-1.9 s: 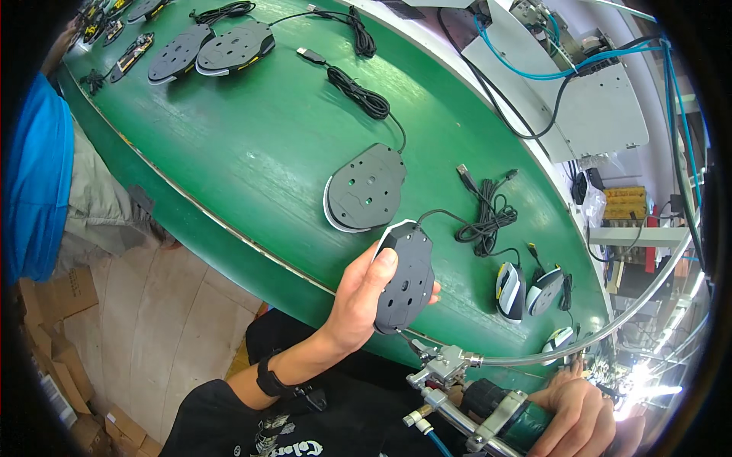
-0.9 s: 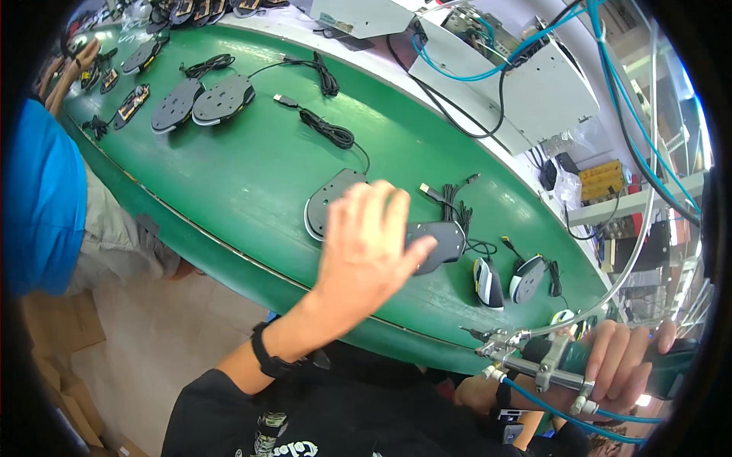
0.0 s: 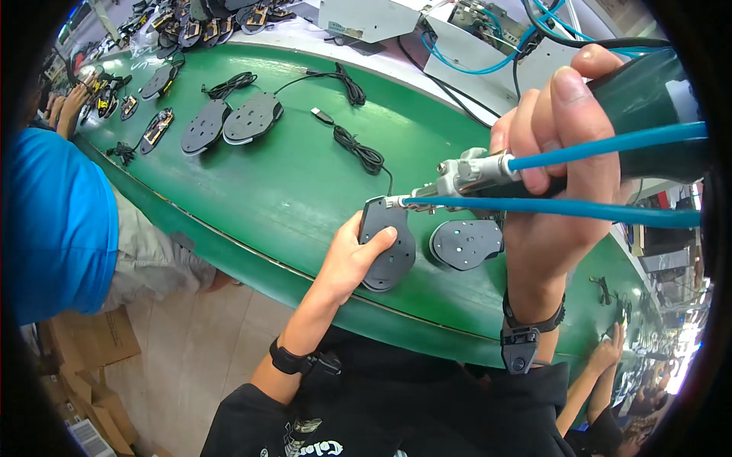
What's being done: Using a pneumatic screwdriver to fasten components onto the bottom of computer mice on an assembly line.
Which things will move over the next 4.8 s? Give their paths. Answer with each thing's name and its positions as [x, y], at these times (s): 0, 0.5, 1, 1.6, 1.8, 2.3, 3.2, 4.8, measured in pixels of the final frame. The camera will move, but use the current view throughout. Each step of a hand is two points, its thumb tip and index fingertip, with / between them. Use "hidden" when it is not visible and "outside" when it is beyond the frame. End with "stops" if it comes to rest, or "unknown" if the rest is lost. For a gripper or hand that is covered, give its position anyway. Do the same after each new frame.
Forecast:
green pneumatic screwdriver: [560, 143] [542, 156] [565, 156] [525, 182] [515, 187] [555, 238] [529, 126] [539, 78]
dark gray wired mouse: [387, 243] [387, 245] [384, 243] [376, 249] [373, 252] [368, 236] [358, 237] [291, 210]
left hand: [395, 229]/[393, 217] [398, 233]/[393, 217] [390, 231]/[382, 207] [385, 233]/[380, 212] [384, 236]/[379, 213] [339, 200]/[368, 191] [338, 190]/[366, 183] [290, 174]/[335, 175]
right hand: [565, 75]/[551, 45] [532, 83]/[532, 58] unknown

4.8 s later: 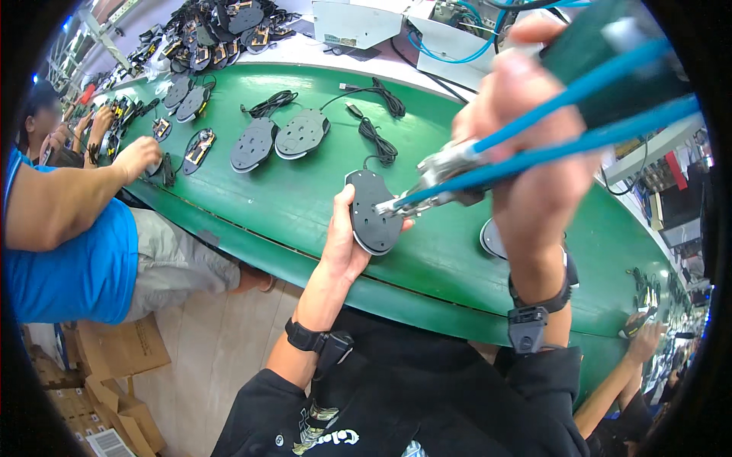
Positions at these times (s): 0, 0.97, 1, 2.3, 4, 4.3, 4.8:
green pneumatic screwdriver: [538, 126] [514, 124] [510, 124] [512, 44] [454, 36] [451, 49] [519, 27]
dark gray wired mouse: [373, 213] [351, 191] [350, 190] [520, 177] stops
dark gray wired mouse: [301, 133] [301, 133] [301, 133] [387, 214] hidden [389, 223] [392, 222]
left hand: [346, 182]/[383, 181] [330, 176]/[367, 177] [329, 175]/[367, 176] [394, 193]/[394, 192] unknown
right hand: [516, 53]/[506, 18] [451, 90]/[463, 74] [448, 92]/[462, 76] outside outside [390, 27]/[401, 20] outside

